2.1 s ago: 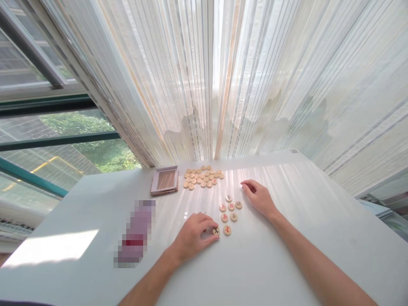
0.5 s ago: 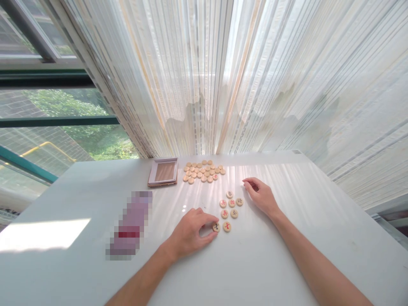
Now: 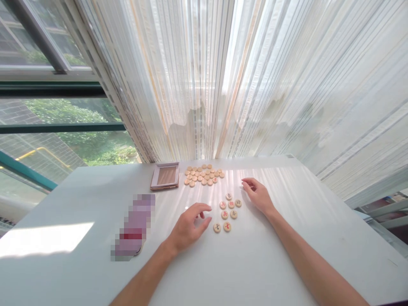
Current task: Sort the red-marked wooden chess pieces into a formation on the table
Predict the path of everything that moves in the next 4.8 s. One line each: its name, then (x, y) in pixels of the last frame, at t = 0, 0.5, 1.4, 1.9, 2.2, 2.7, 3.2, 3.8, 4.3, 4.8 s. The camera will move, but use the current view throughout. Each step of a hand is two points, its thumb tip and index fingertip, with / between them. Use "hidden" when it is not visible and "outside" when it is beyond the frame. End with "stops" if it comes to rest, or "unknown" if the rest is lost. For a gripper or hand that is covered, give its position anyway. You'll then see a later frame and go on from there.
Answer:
red-marked wooden general chess piece: (219, 172) (219, 172) (218, 190) (226, 187) (229, 190) (210, 216) stops
left hand: (208, 219)/(211, 211) (201, 213)/(206, 210) (200, 211)/(205, 208) (202, 212)/(205, 208) (203, 211)/(206, 209) (210, 216)/(209, 214) (209, 217)/(210, 211) (210, 222)/(214, 214) stops
right hand: (246, 183)/(242, 182) (227, 176)/(217, 169) (224, 189)/(217, 186) (232, 187)/(234, 185) (232, 196)/(234, 194) (216, 222)/(210, 216) (215, 218)/(210, 215) (215, 218)/(214, 218) (214, 217)/(215, 220) (217, 215)/(212, 215)

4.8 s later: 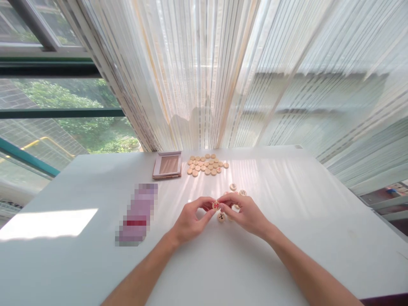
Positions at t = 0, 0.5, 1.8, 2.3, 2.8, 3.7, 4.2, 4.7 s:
left hand: (215, 211)/(217, 203) (213, 210)/(215, 201) (211, 203)/(214, 204) (213, 203)/(213, 200) (216, 209)/(215, 205) stops
right hand: (222, 205)/(217, 205) (220, 212)/(214, 203) (219, 212)/(213, 206) (241, 186)/(235, 183) (220, 210)/(216, 207) (220, 207)/(216, 204) (219, 210)/(213, 203) (218, 215)/(211, 209)

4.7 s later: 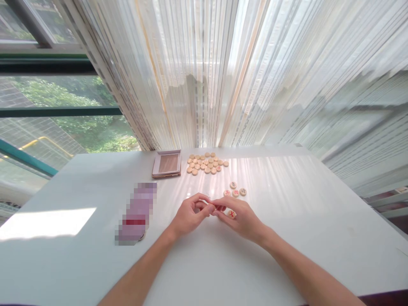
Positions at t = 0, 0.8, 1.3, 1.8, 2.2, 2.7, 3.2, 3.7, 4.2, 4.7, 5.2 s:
red-marked wooden general chess piece: (212, 206) (214, 202) (215, 203) (216, 206) (217, 206) (215, 202) (215, 202) (215, 202) (225, 194) (255, 219) (223, 232)
left hand: (213, 206)/(210, 204) (212, 206)/(212, 199) (216, 210)/(215, 202) (218, 213)/(219, 205) (217, 212)/(217, 203) (216, 209)/(216, 200) (214, 207)/(215, 199) (213, 206)/(213, 200) (211, 202)/(212, 199) stops
right hand: (217, 213)/(210, 207) (219, 208)/(213, 200) (220, 206)/(215, 204) (217, 206)/(220, 210) (220, 203)/(219, 207) (221, 203)/(216, 202) (220, 204)/(215, 202) (218, 209)/(213, 201) (228, 195)/(225, 192) (257, 215)/(254, 212) (225, 231)/(224, 232)

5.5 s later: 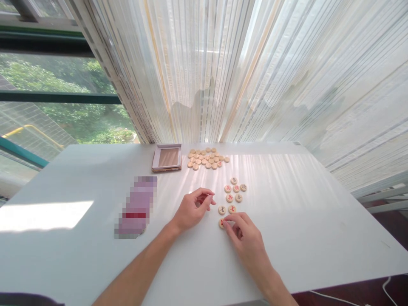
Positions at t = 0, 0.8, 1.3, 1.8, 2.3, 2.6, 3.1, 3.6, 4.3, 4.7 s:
red-marked round wooden chess piece: (227, 159) (227, 159) (227, 159) (227, 159) (227, 159) (229, 157) (217, 191) (215, 198) (215, 197) (216, 195)
left hand: (212, 197)/(213, 196) (213, 197)/(213, 197) (213, 197)/(213, 197) (212, 196)/(212, 195) (206, 194)/(210, 193) (204, 193)/(207, 193) (213, 200)/(212, 190) (216, 203)/(216, 196) (213, 195)/(218, 190) (213, 197)/(215, 189)
right hand: (229, 222)/(226, 224) (232, 237)/(222, 225) (234, 237)/(223, 226) (238, 233)/(229, 226) (229, 161)/(226, 155) (229, 159)/(226, 157) (220, 192)/(219, 189) (217, 198)/(218, 203) (218, 202)/(215, 196) (220, 200)/(214, 191)

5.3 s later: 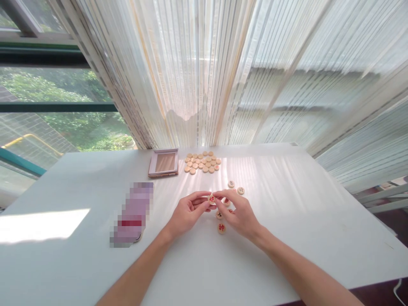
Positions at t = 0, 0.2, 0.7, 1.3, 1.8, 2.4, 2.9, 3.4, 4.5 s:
right hand: (217, 202)/(213, 197) (217, 202)/(213, 197) (216, 201)/(216, 202) (219, 200)/(213, 199) (216, 206)/(213, 198) stops

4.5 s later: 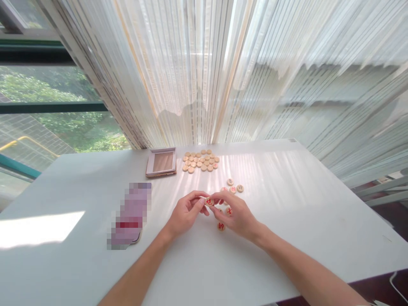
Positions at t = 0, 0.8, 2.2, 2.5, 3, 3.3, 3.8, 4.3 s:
left hand: (206, 199)/(209, 198) (210, 204)/(210, 196) (212, 207)/(212, 198) (211, 206)/(212, 196) (209, 204)/(210, 197) (210, 206)/(209, 200) (209, 203)/(209, 202) (208, 202)/(209, 197)
right hand: (215, 207)/(211, 202) (216, 202)/(212, 200) (220, 199)/(215, 196) (216, 205)/(211, 200) (214, 208)/(210, 201) (213, 210)/(209, 204) (213, 211)/(209, 206) (214, 207)/(210, 200)

